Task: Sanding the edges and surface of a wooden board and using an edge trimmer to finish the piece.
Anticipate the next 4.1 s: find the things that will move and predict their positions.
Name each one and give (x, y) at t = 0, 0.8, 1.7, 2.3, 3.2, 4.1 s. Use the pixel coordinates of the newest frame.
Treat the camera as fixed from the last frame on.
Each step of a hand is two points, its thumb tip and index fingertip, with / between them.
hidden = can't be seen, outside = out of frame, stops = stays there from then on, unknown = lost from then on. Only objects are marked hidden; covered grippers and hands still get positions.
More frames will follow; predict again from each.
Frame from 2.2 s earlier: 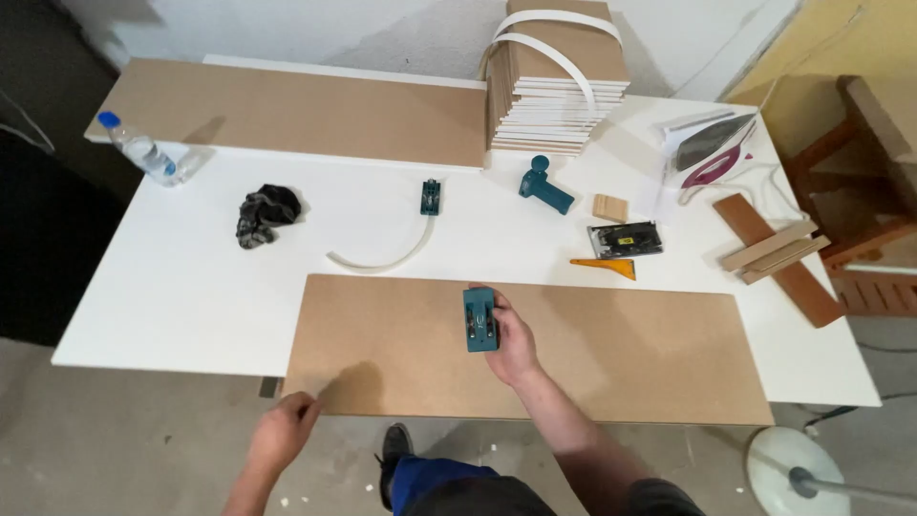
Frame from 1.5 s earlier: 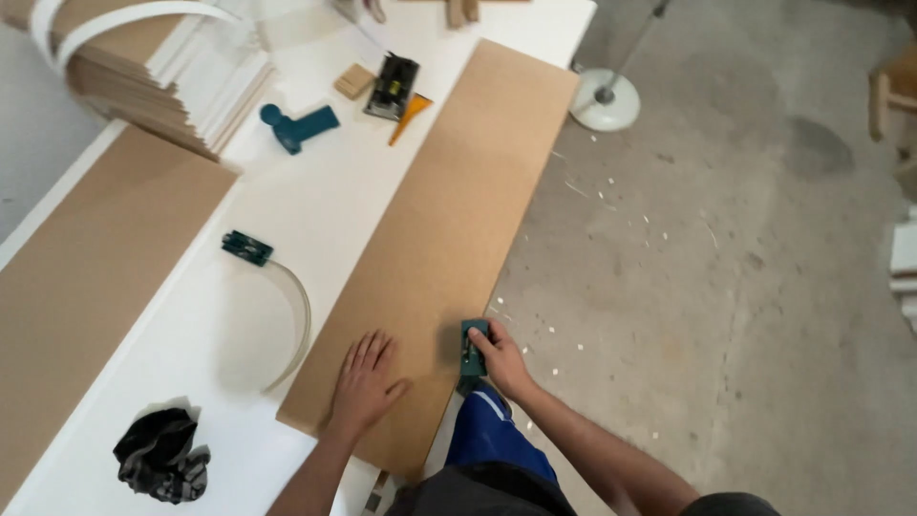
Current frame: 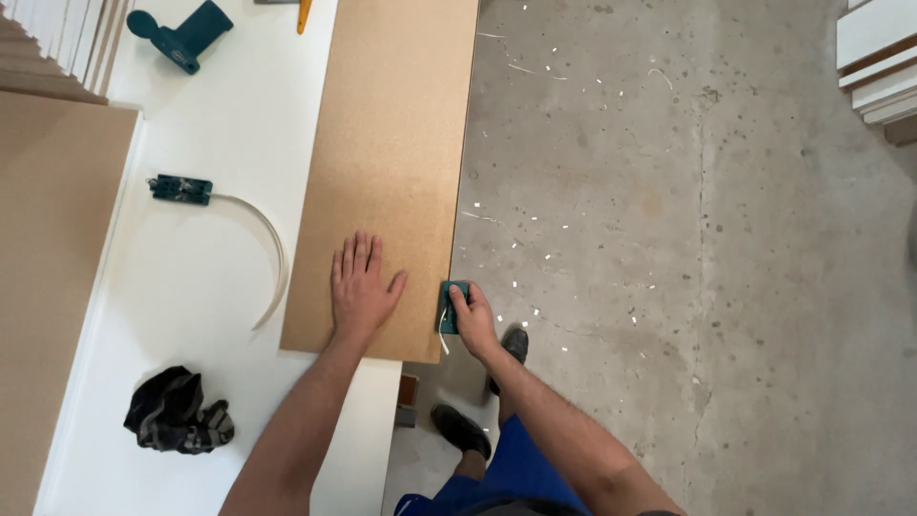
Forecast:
teal edge trimmer: (453, 307) (465, 148) (472, 80) outside (574, 140) (462, 362)
left hand: (405, 272)/(376, 240) (398, 272)/(373, 232) (414, 31)/(388, 17) (416, 29)/(389, 6) (409, 83)/(390, 69) (405, 250)/(372, 221)
right hand: (453, 287)/(451, 289) (466, 127)/(468, 143) (474, 59)/(477, 78) outside (568, 123)/(572, 136) (462, 345)/(457, 341)

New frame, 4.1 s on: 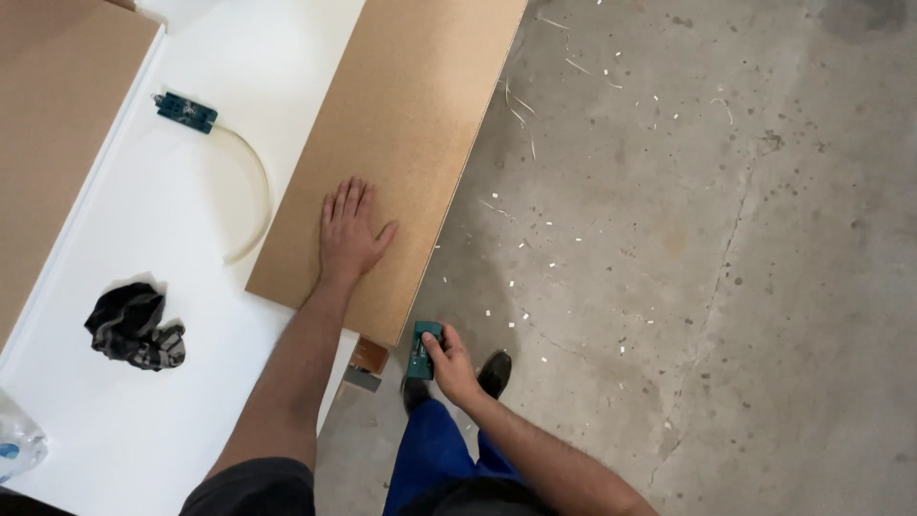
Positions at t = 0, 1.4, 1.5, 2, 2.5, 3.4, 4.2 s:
teal edge trimmer: (424, 350) (472, 168) (476, 155) (475, 155) (486, 121) outside outside
left hand: (395, 224)/(369, 187) (394, 228)/(368, 187) (394, 227)/(369, 184) (394, 165)/(377, 142) (466, 2)/outside (462, 8)/outside outside
right hand: (427, 333)/(425, 328) (475, 151)/(477, 161) (479, 137)/(482, 147) (476, 138)/(479, 153) (488, 112)/(486, 118) outside outside

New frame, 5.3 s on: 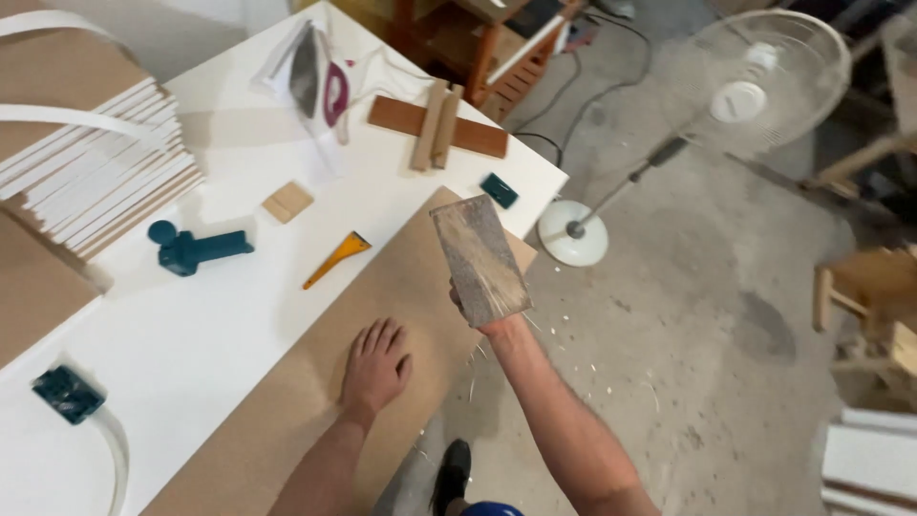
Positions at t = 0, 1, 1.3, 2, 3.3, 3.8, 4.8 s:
black hand sanding block: (480, 261) outside outside outside outside outside (382, 482)
left hand: (409, 356)/(402, 331) outside outside outside outside outside (382, 354)/(340, 311)
right hand: (475, 248)/(467, 254) outside outside outside outside outside (402, 473)/(392, 493)

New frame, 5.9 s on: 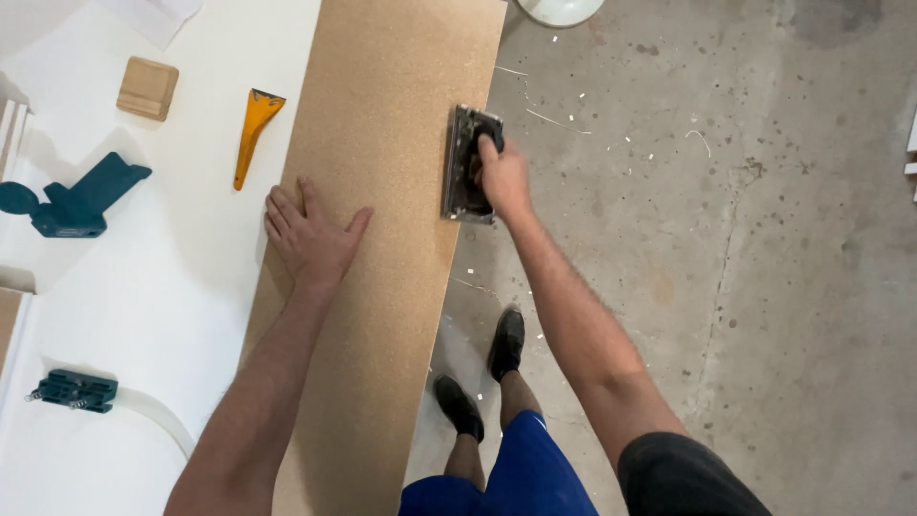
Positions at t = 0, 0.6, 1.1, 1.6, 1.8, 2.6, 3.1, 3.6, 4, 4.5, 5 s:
black hand sanding block: (471, 163) (468, 181) (475, 183) (499, 72) (478, 159) (482, 150) (463, 305) (328, 181) (336, 194) stops
orange scraper: (255, 132) (255, 132) (255, 132) (255, 132) (255, 132) (255, 132) (255, 132) (255, 132) (251, 152) (409, 369) outside
left hand: (372, 211)/(304, 184) (371, 206)/(302, 179) (445, 67)/(401, 28) (446, 71)/(402, 29) (444, 67)/(400, 24) (443, 70)/(402, 29) (427, 66)/(405, 35) (317, 363)/(294, 344) (328, 392)/(296, 365) (325, 395)/(293, 372) (332, 461)/(310, 427)
right hand: (486, 137)/(482, 151) (488, 156)/(484, 175) (497, 153)/(491, 170) (519, 36)/(513, 57) (500, 122)/(495, 143) (495, 104)/(499, 123) (470, 278)/(472, 289) (302, 170)/(329, 164) (255, 134)/(260, 143) (421, 404)/(404, 369) outside

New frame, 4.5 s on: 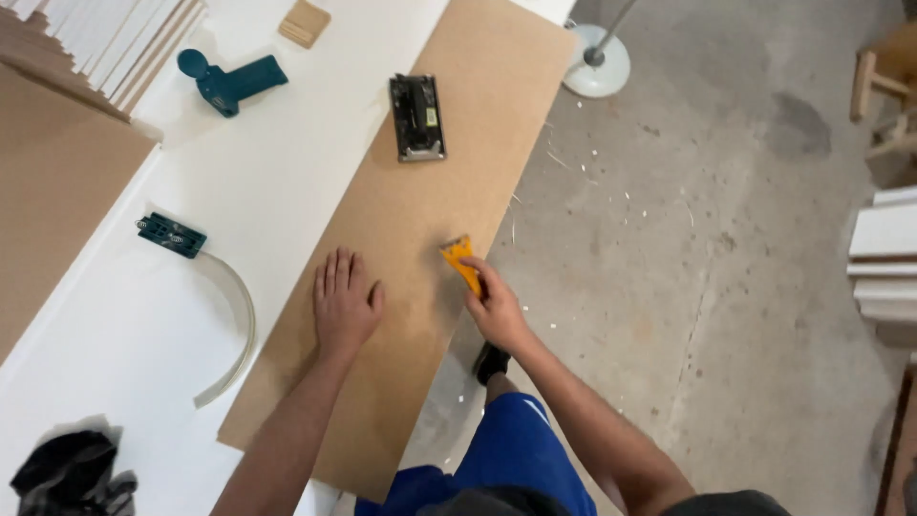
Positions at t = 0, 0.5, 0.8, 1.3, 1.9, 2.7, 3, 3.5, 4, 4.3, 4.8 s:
orange scraper: (464, 265) outside outside outside outside outside outside (382, 500) (411, 441) (425, 406) (455, 326)
left hand: (379, 284)/(358, 257) (370, 344)/(358, 310) (373, 351)/(359, 319) (373, 350)/(359, 319) (374, 350)/(360, 320) (374, 348)/(361, 318) stops
right hand: (470, 294)/(464, 261) outside outside outside outside (368, 514)/outside outside (384, 483)/(371, 489) (414, 427)/(400, 432) (425, 393)/(412, 398) (457, 314)/(444, 320)

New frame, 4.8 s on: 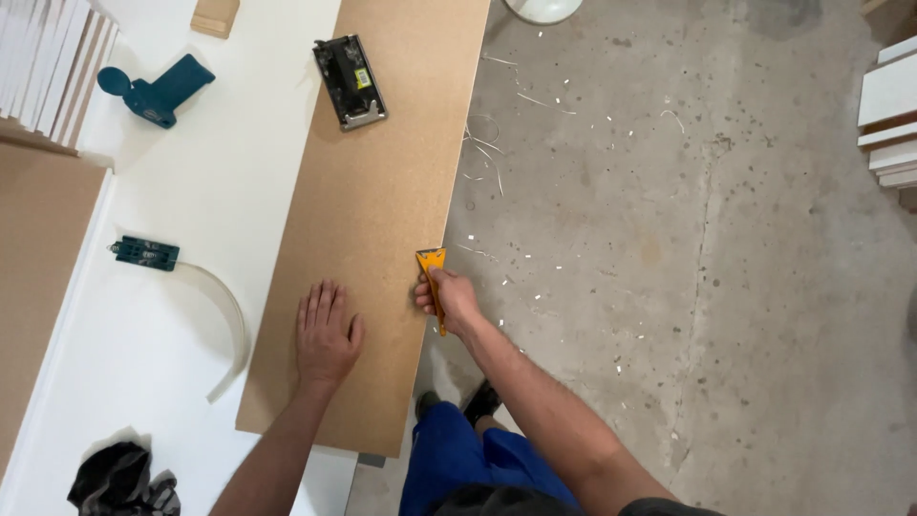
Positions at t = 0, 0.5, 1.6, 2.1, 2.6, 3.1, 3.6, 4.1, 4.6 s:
orange scraper: (433, 282) (453, 195) (489, 46) outside outside outside (462, 168) (425, 289) (432, 256)
right hand: (432, 270)/(422, 279) (450, 182)/(442, 192) (487, 32)/(477, 45) outside outside outside (472, 171)/(442, 172) (435, 299)/(404, 297) (439, 271)/(409, 270)

